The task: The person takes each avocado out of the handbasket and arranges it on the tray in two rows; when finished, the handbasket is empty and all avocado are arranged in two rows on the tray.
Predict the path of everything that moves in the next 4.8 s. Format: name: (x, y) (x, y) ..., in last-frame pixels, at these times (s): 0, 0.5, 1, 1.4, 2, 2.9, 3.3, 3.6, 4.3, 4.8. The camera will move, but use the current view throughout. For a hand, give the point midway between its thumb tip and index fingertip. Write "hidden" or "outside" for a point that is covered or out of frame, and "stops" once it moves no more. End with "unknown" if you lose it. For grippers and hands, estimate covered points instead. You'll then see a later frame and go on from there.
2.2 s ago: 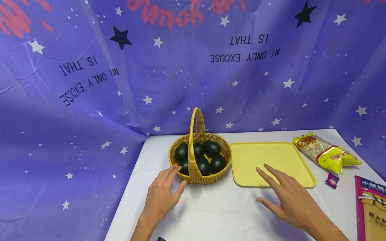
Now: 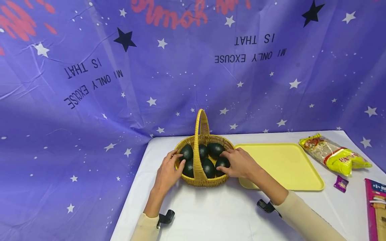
dark green avocado: (222, 165) (221, 166) (221, 166) (220, 166) (221, 164) (224, 159) (230, 157) (234, 155) (250, 154) (260, 156)
right hand: (219, 163) (218, 165) (216, 166) (216, 167) (216, 165) (219, 160) (225, 158) (230, 156) (245, 156) (256, 158)

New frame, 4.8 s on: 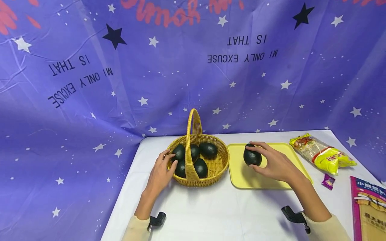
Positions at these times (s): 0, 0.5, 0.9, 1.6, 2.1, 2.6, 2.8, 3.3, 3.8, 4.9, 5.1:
dark green avocado: (252, 156) (261, 158) (268, 160) (281, 164) (288, 165) (292, 166) (293, 166) (296, 169) stops
right hand: (248, 157) (256, 160) (264, 162) (276, 166) (281, 168) (286, 169) (288, 169) (290, 172) stops

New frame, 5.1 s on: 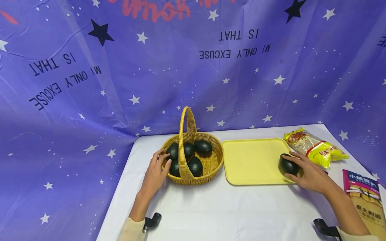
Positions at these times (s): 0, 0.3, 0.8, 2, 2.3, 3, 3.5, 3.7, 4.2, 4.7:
right hand: (284, 168) (284, 168) (285, 167) (283, 166) (281, 166) (272, 165) (266, 164) (263, 165) (253, 166) (247, 166)

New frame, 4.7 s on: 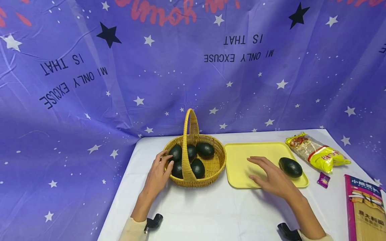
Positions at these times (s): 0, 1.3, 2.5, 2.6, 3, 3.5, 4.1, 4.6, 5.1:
right hand: (249, 168) (229, 166) (213, 165) (211, 165) (204, 165) (198, 165) (193, 168) stops

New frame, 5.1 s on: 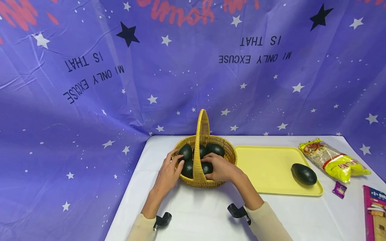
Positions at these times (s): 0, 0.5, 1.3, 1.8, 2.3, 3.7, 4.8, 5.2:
dark green avocado: (206, 168) (208, 167) (213, 166) (217, 165) (221, 164) (235, 165) (252, 164) (259, 165)
right hand: (202, 170) (202, 167) (208, 166) (212, 164) (216, 164) (230, 165) (248, 164) (256, 165)

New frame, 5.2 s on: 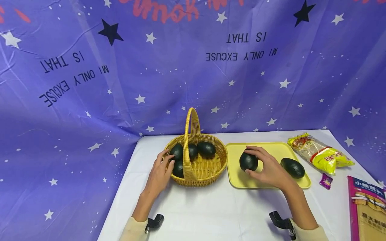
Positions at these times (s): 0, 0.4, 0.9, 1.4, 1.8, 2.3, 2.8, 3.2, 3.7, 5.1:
dark green avocado: (249, 162) (255, 162) (261, 164) (265, 166) stops
right hand: (245, 162) (251, 162) (258, 165) (260, 167) (261, 168) (262, 170) (262, 171) (262, 171) (261, 171) (256, 164)

